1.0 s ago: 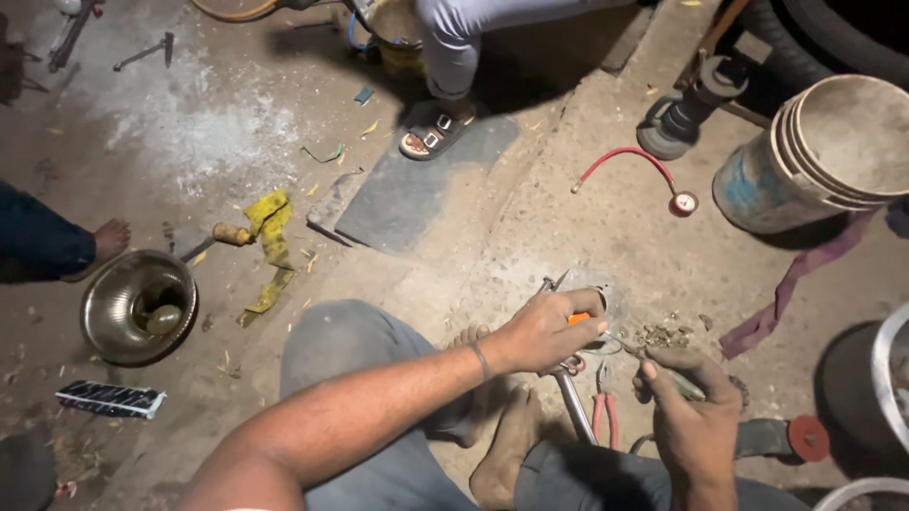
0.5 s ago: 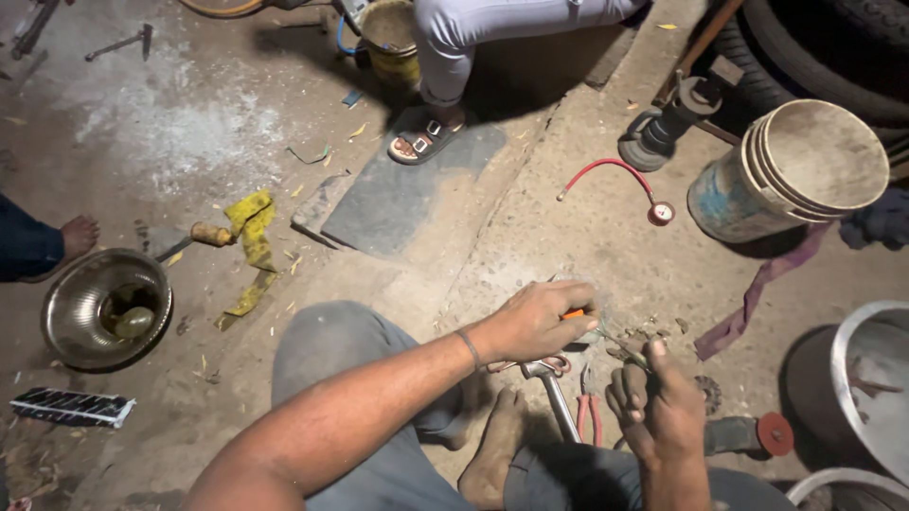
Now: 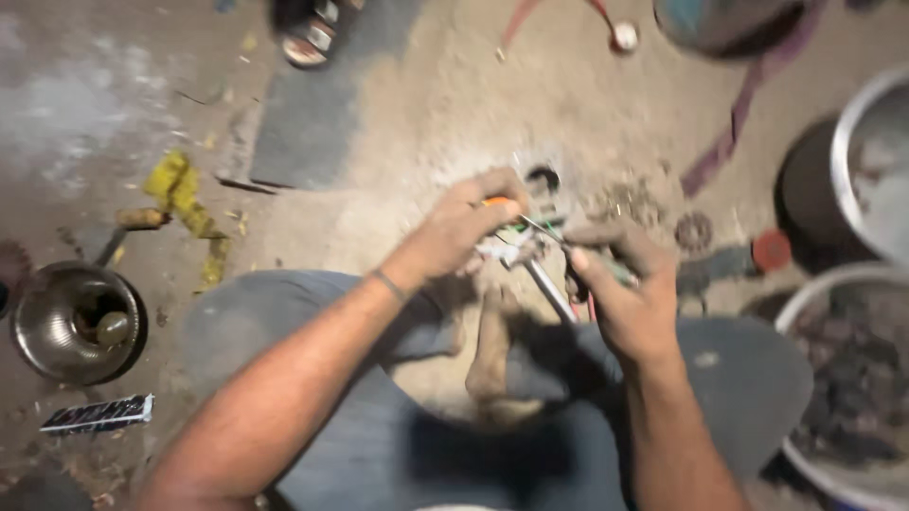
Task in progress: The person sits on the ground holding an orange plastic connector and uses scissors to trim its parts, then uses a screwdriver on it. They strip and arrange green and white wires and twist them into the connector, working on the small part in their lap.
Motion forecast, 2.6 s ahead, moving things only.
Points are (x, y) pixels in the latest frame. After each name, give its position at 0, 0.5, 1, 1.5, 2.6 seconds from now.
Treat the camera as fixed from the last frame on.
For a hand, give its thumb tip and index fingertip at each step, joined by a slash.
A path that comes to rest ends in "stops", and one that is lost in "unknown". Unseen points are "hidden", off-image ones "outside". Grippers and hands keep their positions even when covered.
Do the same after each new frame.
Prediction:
orange plastic connector with green wires: (496, 203) (515, 237) (518, 241) (492, 236) (504, 244)
green-handled screwdriver: (585, 254) (604, 269) (610, 264) (582, 282) (597, 282)
left hand: (524, 208)/(524, 214) (523, 207)/(520, 243) (526, 213)/(525, 239) (499, 204)/(504, 239) (517, 212)/(514, 249)
right hand: (578, 257)/(578, 243) (575, 265)/(575, 253) (588, 267)/(589, 247) (565, 280)/(566, 259) (577, 279)/(569, 267)

